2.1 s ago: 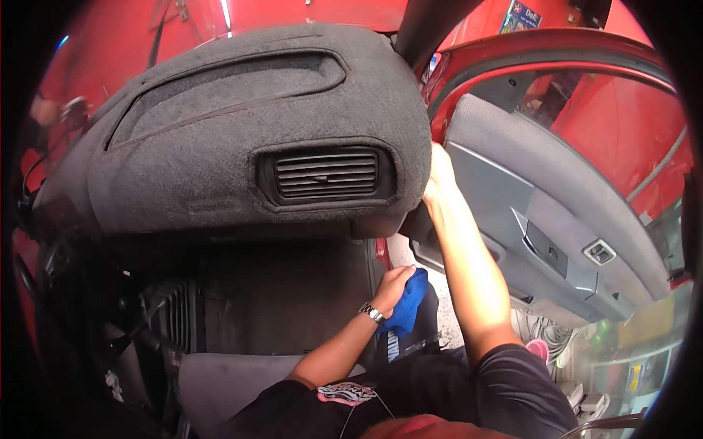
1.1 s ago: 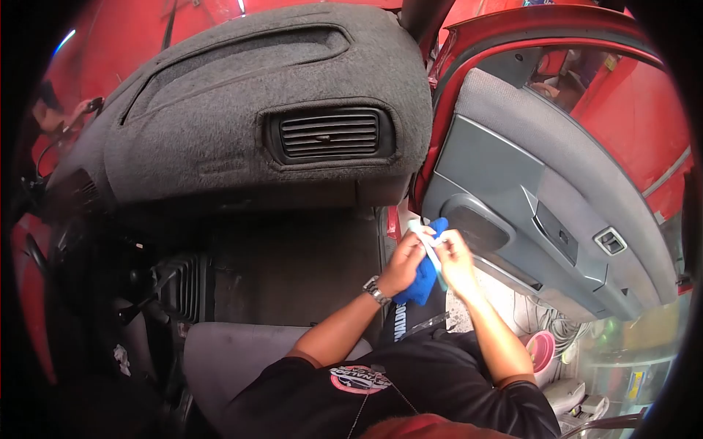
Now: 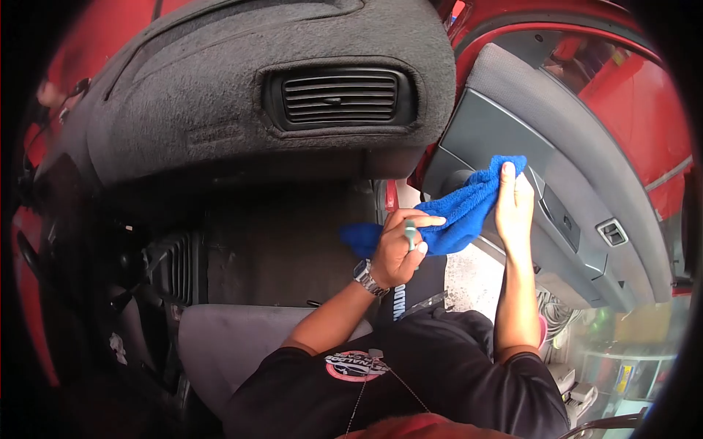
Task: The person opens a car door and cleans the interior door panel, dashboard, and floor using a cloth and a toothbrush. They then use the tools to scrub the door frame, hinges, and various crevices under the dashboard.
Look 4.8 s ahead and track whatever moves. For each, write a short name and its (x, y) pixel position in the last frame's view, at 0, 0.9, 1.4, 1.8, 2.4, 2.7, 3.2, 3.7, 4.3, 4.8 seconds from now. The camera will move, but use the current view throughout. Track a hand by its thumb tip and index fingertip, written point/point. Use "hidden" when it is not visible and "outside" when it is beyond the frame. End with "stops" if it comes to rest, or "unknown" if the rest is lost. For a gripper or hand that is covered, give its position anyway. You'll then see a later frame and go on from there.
blue microfiber cloth: (459, 213) (441, 248) (448, 234) (442, 48) (444, 37) (446, 45) (450, 29) (445, 39) (442, 47) (420, 145)
mint green toothbrush: (410, 236) (433, 241) (396, 227) (390, 226) (392, 228) (394, 228) (395, 229) (394, 228) (395, 229) (381, 220)
left hand: (421, 240)/(416, 246) (445, 252)/(444, 246) (416, 221)/(418, 207) (399, 210)/(409, 205) (400, 208)/(411, 206) (403, 210)/(416, 211) (403, 209)/(416, 212) (405, 209)/(418, 211) (402, 209)/(415, 212) (391, 208)/(397, 198)
right hand: (504, 165)/(487, 175) (444, 206)/(450, 217) (462, 214)/(454, 208) (420, 52)/(430, 51) (411, 55)/(431, 43) (408, 72)/(441, 53) (410, 41)/(439, 34) (409, 62)/(431, 48) (405, 64)/(419, 50) (418, 95)/(430, 101)

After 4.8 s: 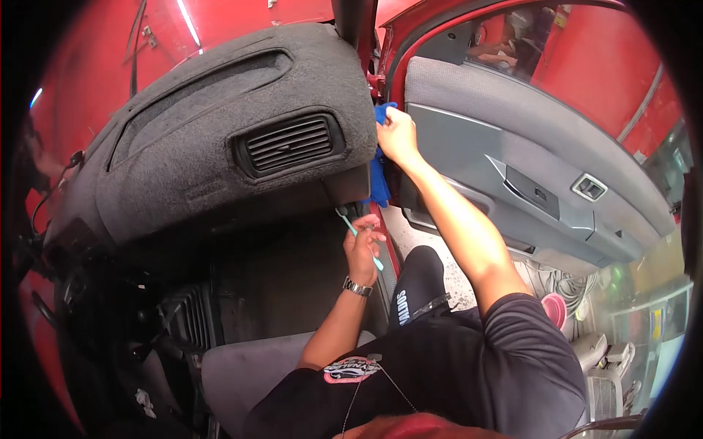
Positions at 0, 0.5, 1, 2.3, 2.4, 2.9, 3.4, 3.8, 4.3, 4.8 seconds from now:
blue microfiber cloth: (379, 165) (424, 221) (377, 169) hidden hidden hidden (397, 23) (390, 30) hidden hidden
mint green toothbrush: (360, 238) (377, 235) (362, 228) (361, 232) (362, 232) (363, 230) (360, 224) (359, 225) (361, 225) (371, 231)
left hand: (367, 226)/(371, 216) (393, 233)/(388, 227) (379, 222)/(372, 205) (371, 218)/(377, 214) (371, 219)/(378, 214) (373, 220)/(379, 215) (370, 219)/(378, 215) (371, 222)/(378, 217) (371, 224)/(380, 220) (379, 229)/(389, 226)
right hand: (366, 122)/(378, 124) (456, 170)/(448, 167) (356, 101)/(363, 91) (345, 114)/(362, 105) (347, 122)/(360, 109) (354, 135)/(359, 113) (396, 55)/(374, 22) (397, 73)/(373, 44) (371, 94)/(368, 78) (372, 94)/(364, 79)

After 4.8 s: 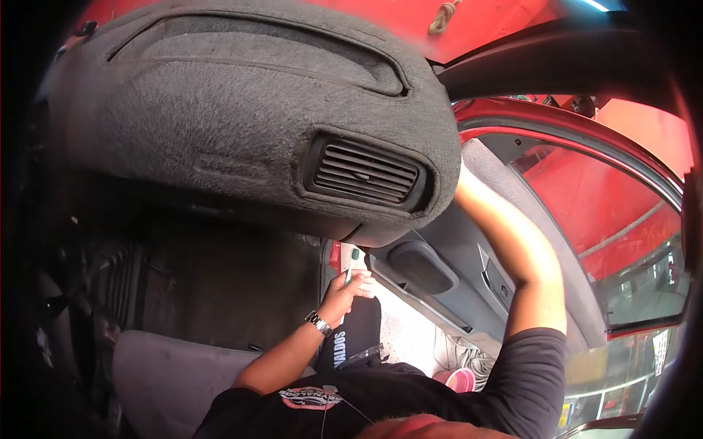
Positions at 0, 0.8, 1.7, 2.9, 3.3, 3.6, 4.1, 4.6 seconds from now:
blue microfiber cloth: hidden (456, 109) hidden (465, 102) (452, 110) (361, 246) (414, 235) (390, 307)
mint green toothbrush: (349, 272) (355, 276) (355, 271) (363, 274) (358, 275) (358, 274) (380, 252) (382, 270)
left hand: (360, 273)/(367, 273) (365, 279)/(372, 278) (364, 276)/(371, 273) (371, 281)/(377, 279) (369, 280)/(374, 278) (368, 281)/(374, 279) (398, 258)/(388, 232) (388, 273)/(399, 264)
right hand: (411, 143)/(410, 126) (448, 151)/(446, 123) (447, 144)/(448, 107) (450, 138)/(450, 111) (427, 137)/(427, 112) (416, 155)/(417, 141) (420, 229)/(428, 220) (399, 277)/(392, 271)

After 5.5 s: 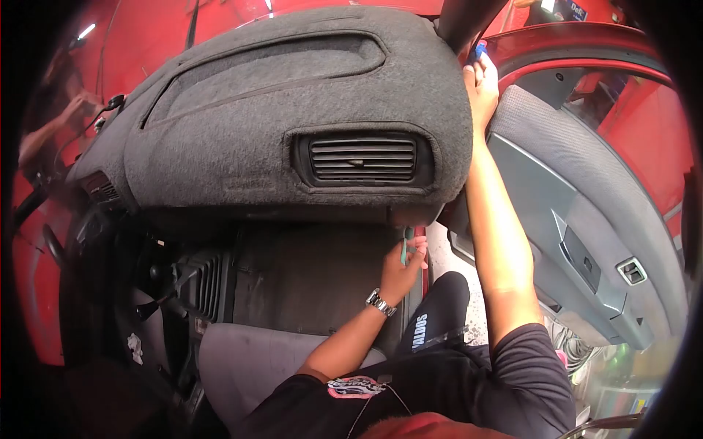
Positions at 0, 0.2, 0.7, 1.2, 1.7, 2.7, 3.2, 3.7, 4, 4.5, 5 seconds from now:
blue microfiber cloth: (480, 48) (478, 50) (482, 44) hidden hidden (389, 218) (409, 206) (496, 186) (486, 310) (428, 310) (450, 300)
mint green toothbrush: (404, 250) (410, 253) (411, 253) (424, 250) (441, 252) (452, 262) (447, 259) (415, 246) (462, 292) (435, 292) (436, 282)
red car door with gray panel: (582, 228) (582, 228) (582, 228) (582, 228) (582, 228) (582, 228) (582, 228) (582, 228) (582, 228) (586, 237) (582, 258)
left hand: (423, 249)/(423, 240) (428, 251)/(428, 243) (429, 252)/(431, 244) (437, 257)/(439, 250) (447, 267)/(448, 262) (455, 278)/(453, 271) (449, 275)/(450, 266) (419, 257)/(413, 236) (453, 314)/(459, 281) (445, 306)/(435, 298) (459, 293)/(450, 288)
right hand: (472, 69)/(480, 54) (459, 75)/(484, 49) (465, 62)/(483, 43) (474, 40)/(470, 52) (407, 89)/(402, 106) (460, 86)/(448, 93) (494, 64)/(482, 64) (552, 156)/(553, 138) (564, 254)/(556, 240) (618, 241)/(641, 235) (613, 268)/(633, 260)

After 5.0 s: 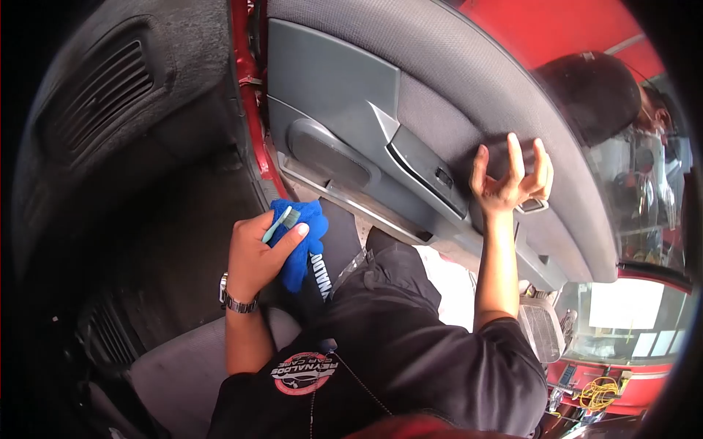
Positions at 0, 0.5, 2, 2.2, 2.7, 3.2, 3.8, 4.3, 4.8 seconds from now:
blue microfiber cloth: (301, 236) (314, 212) (322, 233) (318, 235) (304, 238) (304, 236) (289, 237) (305, 244) (308, 238)
mint green toothbrush: (278, 224) (300, 199) (287, 220) (280, 222) (267, 221) (263, 221) (284, 253) (297, 257) (298, 246)
red car door with gray panel: (445, 143) (443, 134) (472, 141) (481, 153) (483, 169) (442, 142) (448, 129) (449, 126) (453, 130)
left hand: (305, 226)/(297, 223) (325, 199)/(318, 198) (315, 226)/(309, 224) (309, 230)/(305, 227) (291, 226)/(289, 221) (288, 226)/(284, 225) (298, 246)/(288, 241) (308, 257)/(300, 251) (310, 247)/(300, 245)
right hand: (485, 146)/(508, 135) (483, 159)/(489, 143) (476, 172)/(480, 156) (475, 171)/(480, 157) (471, 196)/(485, 182) (481, 197)/(489, 200) (487, 169)/(491, 171) (486, 156)/(490, 158) (489, 157)/(494, 155)

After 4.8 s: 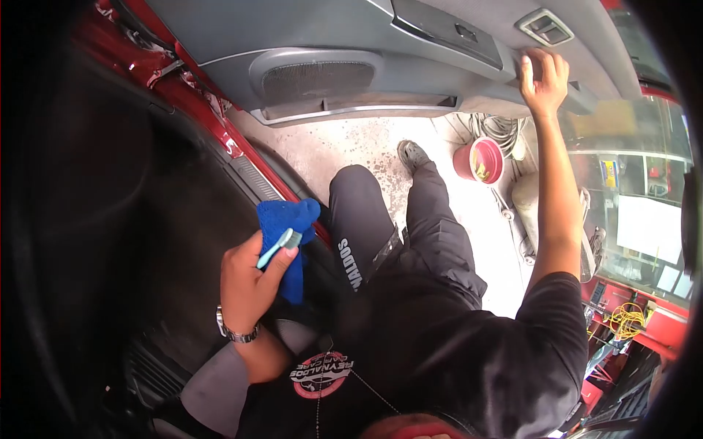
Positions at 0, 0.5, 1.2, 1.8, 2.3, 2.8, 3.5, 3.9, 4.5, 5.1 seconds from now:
blue microfiber cloth: (287, 230) (282, 233) (213, 220) (183, 182) (133, 265) (167, 325) (173, 335) (170, 320) (181, 336) (163, 275)
mint green toothbrush: (276, 249) (266, 236) (246, 264) (169, 292) (126, 327) (120, 339) (111, 334) (113, 335) (112, 349) (113, 340)
red car door with gray panel: (472, 16) (466, 14) (152, 350) stops
left hand: (293, 246)/(280, 244) (279, 235)/(272, 233) (245, 272)/(237, 266) (186, 298)/(184, 291) (146, 329)/(145, 320) (136, 338)/(134, 327) (139, 338)/(130, 325) (137, 338)/(129, 328) (131, 348)/(129, 341) (128, 343)/(123, 333)
right hand: (523, 56)/(529, 53) (528, 75)/(546, 64) (221, 227)/(212, 229) (185, 184)/(165, 176) (145, 277)/(143, 260) (179, 329)/(172, 327) (188, 336)/(179, 333) (171, 327)/(165, 316) (177, 321)/(167, 331) (158, 276)/(147, 275)

